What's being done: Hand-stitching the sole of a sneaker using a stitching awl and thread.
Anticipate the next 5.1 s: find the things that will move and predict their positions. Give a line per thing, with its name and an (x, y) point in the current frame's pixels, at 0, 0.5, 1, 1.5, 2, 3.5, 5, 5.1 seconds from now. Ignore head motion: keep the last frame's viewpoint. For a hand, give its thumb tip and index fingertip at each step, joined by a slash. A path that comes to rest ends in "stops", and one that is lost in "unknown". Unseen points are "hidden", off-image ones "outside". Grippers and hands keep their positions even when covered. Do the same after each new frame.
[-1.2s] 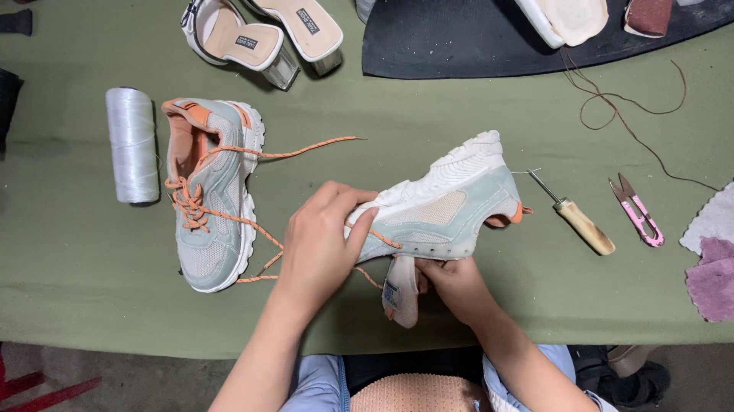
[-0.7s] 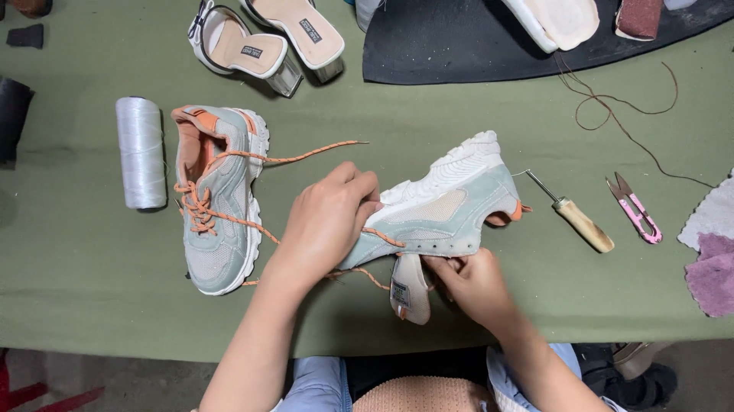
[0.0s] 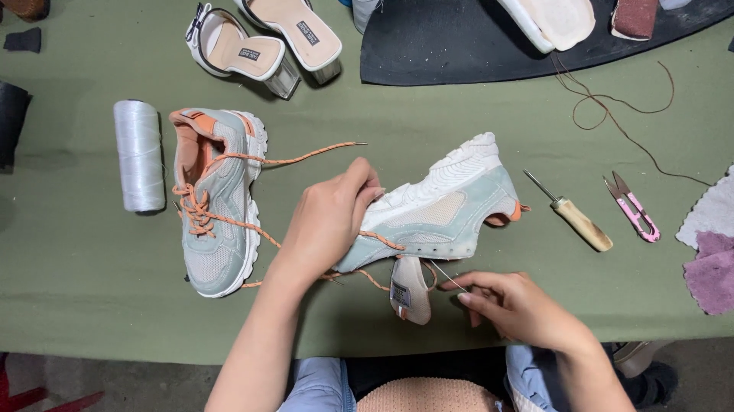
grey-mint sneaker with loose orange lace and tongue out: (429, 209) (425, 212) (425, 212) (430, 211) (430, 187) (412, 176) stops
length of white stitching thread: (447, 276) (482, 265) (344, 199) (491, 240) (379, 241) (429, 185) (453, 222) (450, 219)
left hand: (371, 190)/(364, 195) (344, 162)/(341, 170) (305, 181)/(297, 173) (384, 210)/(385, 198) (407, 273)/(409, 241) (416, 213)/(407, 212) (366, 221)/(350, 232) (356, 239)/(340, 246)
right hand: (462, 296)/(441, 291) (505, 283)/(480, 277) (554, 240)/(540, 230) (520, 232)/(515, 224) (430, 244)/(421, 233) (463, 237)/(458, 212) (441, 254)/(428, 245) (430, 250)/(419, 251)

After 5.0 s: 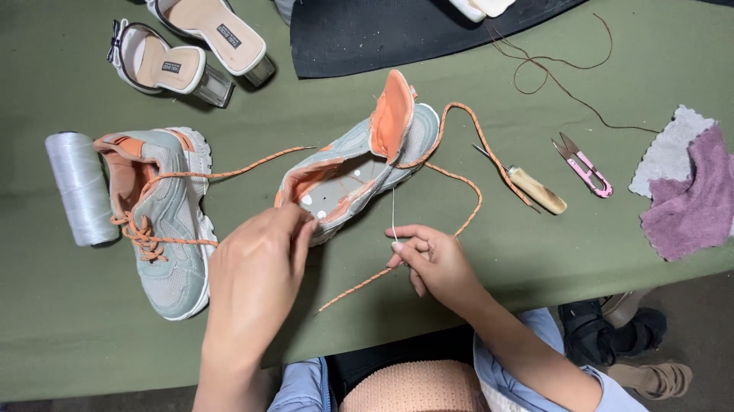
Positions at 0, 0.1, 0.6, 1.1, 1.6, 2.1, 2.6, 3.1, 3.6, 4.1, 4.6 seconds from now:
grey-mint sneaker with loose orange lace and tongue out: (358, 172) (358, 172) (356, 171) (357, 168) (361, 178) (357, 173) (364, 178) (367, 183) (381, 187) (389, 190) (362, 184)
length of white stitching thread: (393, 214) (388, 212) (386, 211) (377, 219) (377, 224) (376, 228) (386, 231) (378, 241) (388, 246) (388, 251) (431, 220)
left hand: (307, 226)/(292, 239) (300, 245)/(287, 254) (363, 229)/(358, 176) (371, 201)/(363, 209) (376, 211)/(375, 198) (373, 202)/(374, 174) (358, 182)/(346, 204) (367, 186)/(365, 207) (379, 187)/(380, 206) (389, 190)/(388, 195) (371, 191)/(362, 179)
right hand: (398, 244)/(386, 236) (386, 242)/(378, 244) (378, 248)/(372, 245) (371, 255)/(363, 257) (381, 265)/(388, 276) (374, 258)/(376, 270) (383, 277)/(371, 272) (369, 267)/(362, 268) (373, 284)/(370, 289) (376, 282)/(383, 300) (429, 271)/(425, 285)

